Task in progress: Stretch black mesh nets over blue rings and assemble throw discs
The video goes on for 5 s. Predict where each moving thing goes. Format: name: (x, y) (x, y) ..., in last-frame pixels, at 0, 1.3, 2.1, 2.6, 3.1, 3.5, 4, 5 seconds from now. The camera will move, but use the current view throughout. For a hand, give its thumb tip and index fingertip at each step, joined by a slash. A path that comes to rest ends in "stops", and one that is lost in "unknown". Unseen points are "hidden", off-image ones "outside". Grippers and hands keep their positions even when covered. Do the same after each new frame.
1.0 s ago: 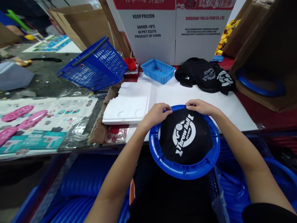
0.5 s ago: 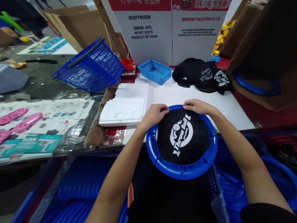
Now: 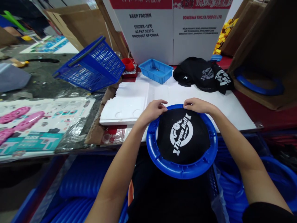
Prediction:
blue ring with black mesh net: (182, 141) (181, 140) (181, 141) (181, 140) (189, 132) (184, 138) (189, 144) (188, 144)
left hand: (167, 110)/(169, 104) (166, 109)/(171, 110) (170, 108)/(172, 107) (172, 111)/(175, 110) (164, 115)/(166, 109) (183, 117)/(183, 110) (179, 110)/(178, 111) (183, 109)/(181, 109)
right hand: (185, 107)/(183, 109) (178, 106)/(176, 107) (176, 108)/(175, 109) (176, 107)/(175, 108) (199, 121)/(199, 117) (192, 114)/(189, 112) (194, 109)/(192, 112) (195, 108)/(193, 111)

